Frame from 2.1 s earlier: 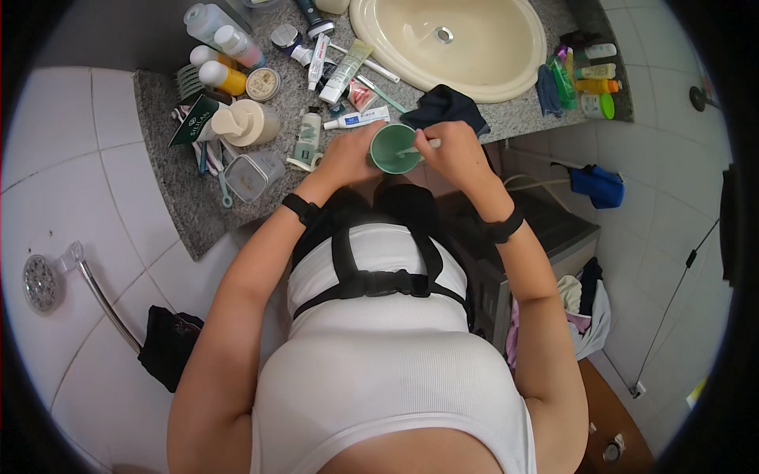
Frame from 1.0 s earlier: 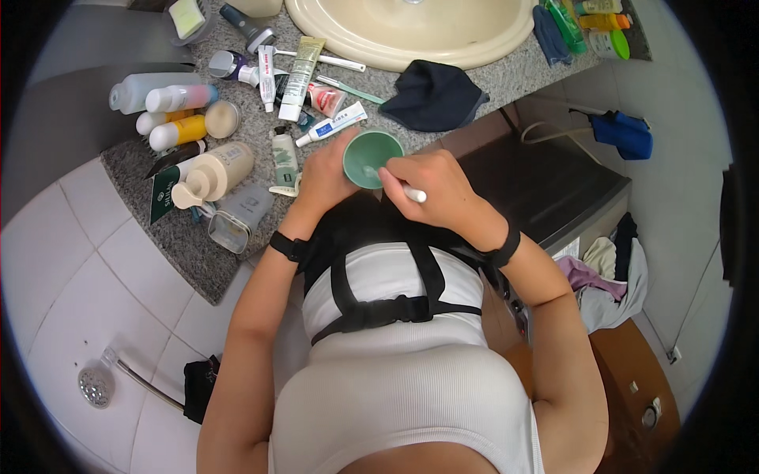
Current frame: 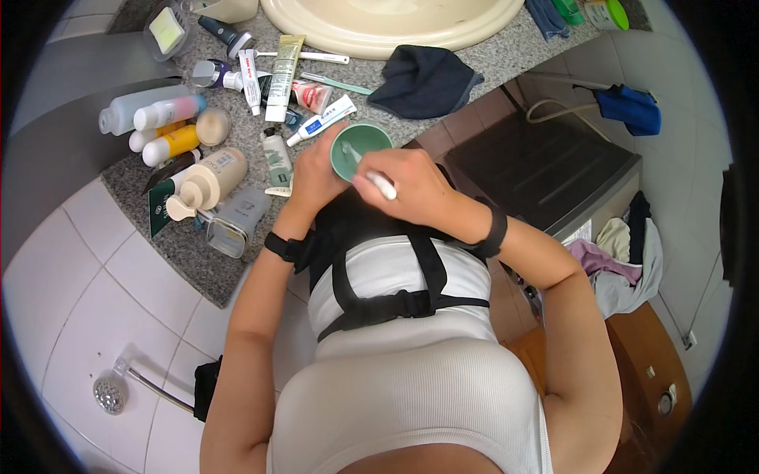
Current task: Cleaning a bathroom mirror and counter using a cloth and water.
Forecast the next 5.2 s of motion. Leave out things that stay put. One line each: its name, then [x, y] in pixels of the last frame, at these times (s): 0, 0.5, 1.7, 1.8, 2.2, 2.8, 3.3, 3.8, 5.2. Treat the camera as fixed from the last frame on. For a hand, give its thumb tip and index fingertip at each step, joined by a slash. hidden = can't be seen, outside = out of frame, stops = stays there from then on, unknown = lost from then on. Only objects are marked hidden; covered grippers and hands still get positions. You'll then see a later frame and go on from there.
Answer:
green plastic mug: [361, 150] [360, 148] [364, 143] [363, 143] [373, 144] [358, 146] [307, 124] [348, 69] outside
white toothbrush with pale green neck: [370, 173] [357, 188] [381, 182] [386, 184] [386, 194] [339, 81] [331, 79] stops
left hand: [361, 165]/[347, 123] [355, 160]/[343, 122] [365, 158]/[347, 117] [364, 158]/[349, 119] [366, 160]/[352, 117] [357, 164]/[331, 123] [342, 145]/[279, 109] [374, 98]/[313, 52] [350, 119]/[302, 78]
right hand: [360, 180]/[369, 178] [351, 200]/[354, 194] [376, 185]/[377, 188] [378, 188]/[378, 190] [388, 207]/[391, 205] [398, 97]/[344, 87] [550, 12]/outside outside outside

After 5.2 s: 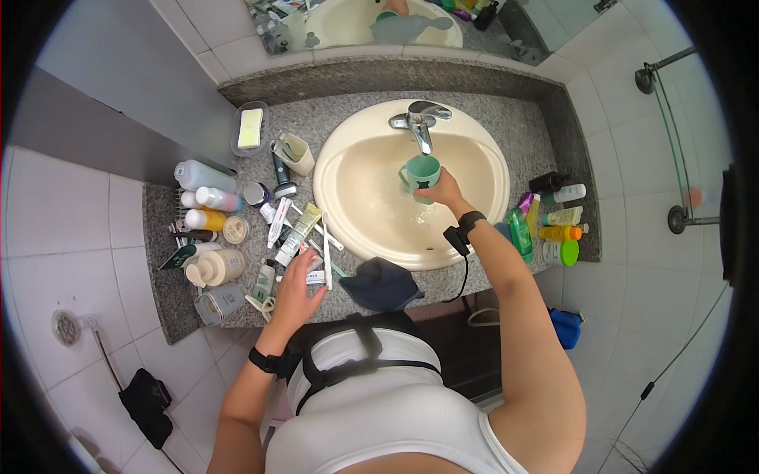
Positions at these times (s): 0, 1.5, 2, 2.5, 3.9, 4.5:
green plastic mug: [422, 174] [424, 174] [448, 180] [470, 101] [433, 181] [426, 198]
left hand: [325, 288]/[311, 248] [319, 276]/[306, 235] [320, 284]/[303, 244] [313, 287]/[294, 249] [306, 294]/[288, 259] [286, 302]/[265, 269]
right hand: [414, 195]/[430, 169] [413, 190]/[431, 164] [432, 202]/[450, 167] [446, 117]/[472, 94] [415, 201]/[442, 171] [422, 220]/[444, 186]

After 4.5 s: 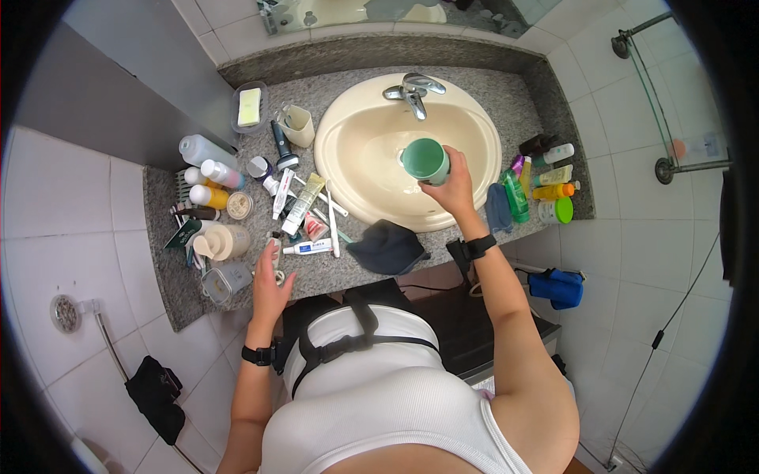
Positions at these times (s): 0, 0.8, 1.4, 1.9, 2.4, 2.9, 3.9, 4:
green plastic mug: [425, 161] [507, 151] [427, 227] [442, 295] [460, 363] [440, 341] [342, 276] [338, 276]
left hand: [293, 275]/[272, 241] [271, 274]/[249, 241] [280, 282]/[267, 248] [285, 277]/[275, 243] [284, 278]/[273, 243] [286, 275]/[273, 242] [248, 278]/[214, 261] [243, 279]/[203, 266]
right hand: [423, 182]/[441, 148] [522, 160]/[506, 131] [410, 236]/[439, 194] [409, 296]/[453, 236] [481, 375]/[525, 341] [404, 318]/[444, 250] [348, 295]/[345, 247] [345, 295]/[339, 247]

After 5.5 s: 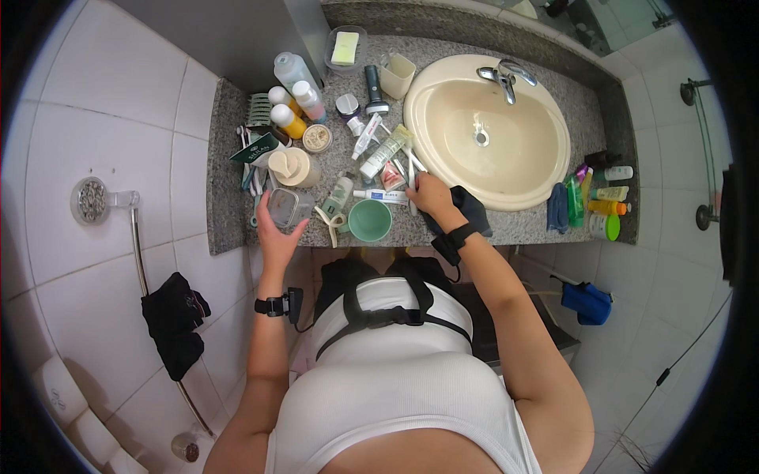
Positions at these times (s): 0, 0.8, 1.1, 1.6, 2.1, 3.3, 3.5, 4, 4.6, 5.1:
white toothbrush with pale green neck: [412, 180] [493, 169] hidden hidden hidden [490, 152] [492, 149] stops
left hand: [304, 220]/[267, 191] [287, 218]/[252, 195] [300, 221]/[262, 192] [296, 216]/[265, 194] [293, 213]/[267, 193] stops
right hand: [407, 188]/[419, 185] [499, 174]/[499, 171] [481, 175]/[483, 177] [483, 172]/[489, 176] [481, 172]/[486, 177] [495, 158]/[496, 160] [501, 153]/[502, 156] [501, 149]/[502, 151] [504, 151]/[503, 153] [510, 162]/[510, 165]

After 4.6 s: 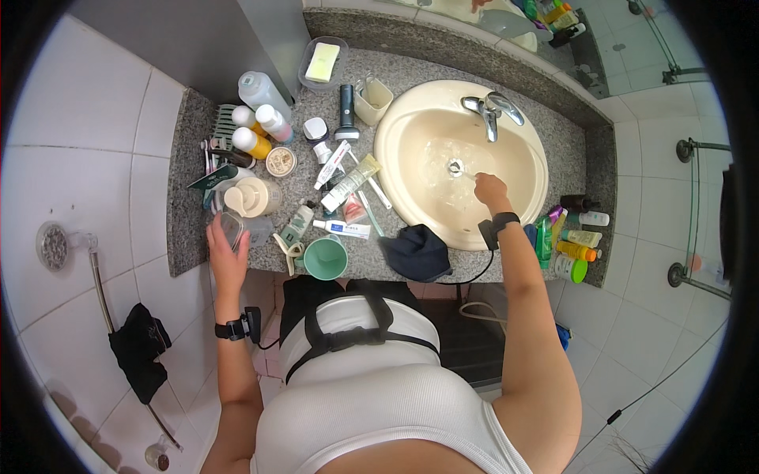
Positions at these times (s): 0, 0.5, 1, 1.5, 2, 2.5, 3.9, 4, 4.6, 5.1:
white toothbrush with pale green neck: [468, 175] [469, 177] [470, 179] [471, 181] [477, 220] [461, 197] [324, 237] stops
white toothbrush with gray bristles: [378, 192] [378, 192] [378, 192] [378, 192] [378, 192] [378, 192] [392, 204] [398, 218] [424, 218] [344, 224]
pale yellow-green tube: [351, 182] [351, 182] [351, 182] [351, 182] [351, 182] [351, 182] [356, 184] [355, 192] [373, 192] [373, 192]
left hand: [245, 233]/[220, 213] [245, 232]/[220, 212] [243, 233]/[218, 215] [249, 231]/[225, 209] [252, 237]/[225, 212] [257, 239]/[220, 215] [328, 276]/[312, 230] [329, 275]/[312, 228] [330, 273]/[319, 228] [328, 273]/[319, 230]
right hand: [479, 183]/[478, 183] [483, 194]/[483, 196] [476, 200]/[476, 203] [476, 195]/[474, 197] [485, 236]/[486, 241] [436, 232]/[438, 222] [398, 222]/[410, 223] [410, 228]/[421, 232] [422, 251]/[422, 255] [330, 253]/[335, 236]

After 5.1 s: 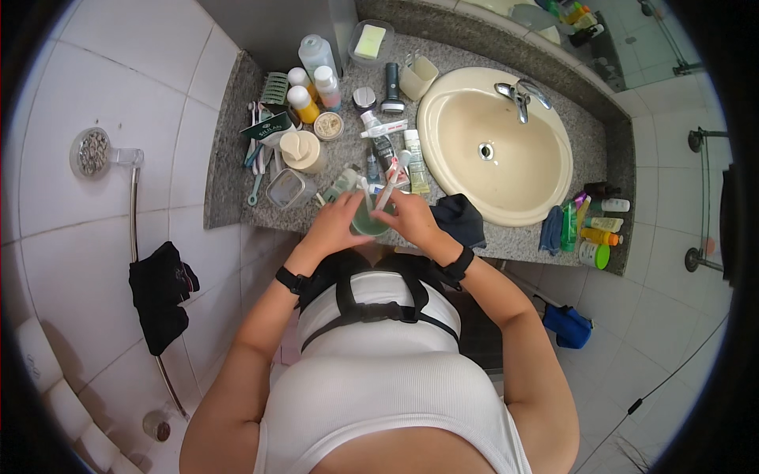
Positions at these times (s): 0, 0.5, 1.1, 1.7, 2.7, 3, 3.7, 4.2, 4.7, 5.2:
green plastic mug: [371, 217] [371, 217] [394, 210] [377, 224] [370, 216] [371, 213] [380, 215] [381, 215] [527, 249] [576, 265]
white toothbrush with pale green neck: [366, 198] [366, 198] [390, 196] [367, 208] [356, 209] [356, 209] hidden hidden hidden hidden
white toothbrush with gray bristles: [389, 186] [362, 192] [387, 190] [362, 206] [354, 213] [354, 213] hidden hidden hidden hidden
red and black toothpaste tube: [384, 150] [384, 150] [384, 150] [384, 150] [396, 154] [413, 196] [395, 200] [403, 211] [566, 253] [594, 267]
left hand: [368, 237]/[362, 193] [369, 239]/[362, 196] [354, 235]/[354, 187] [354, 238]/[354, 224] [349, 235]/[348, 223] [349, 228]/[345, 220] [355, 223]/[359, 213] [352, 225]/[349, 217] [345, 198]/[347, 179] [332, 197]/[333, 181]
right hand: [372, 214]/[379, 198] [379, 223]/[384, 201] [390, 232]/[399, 184] [388, 242]/[376, 202] [426, 172]/[428, 169] [468, 214]/[467, 202] [375, 236]/[392, 191] [374, 233]/[382, 188] [512, 248]/[552, 236] [568, 257]/[588, 270]

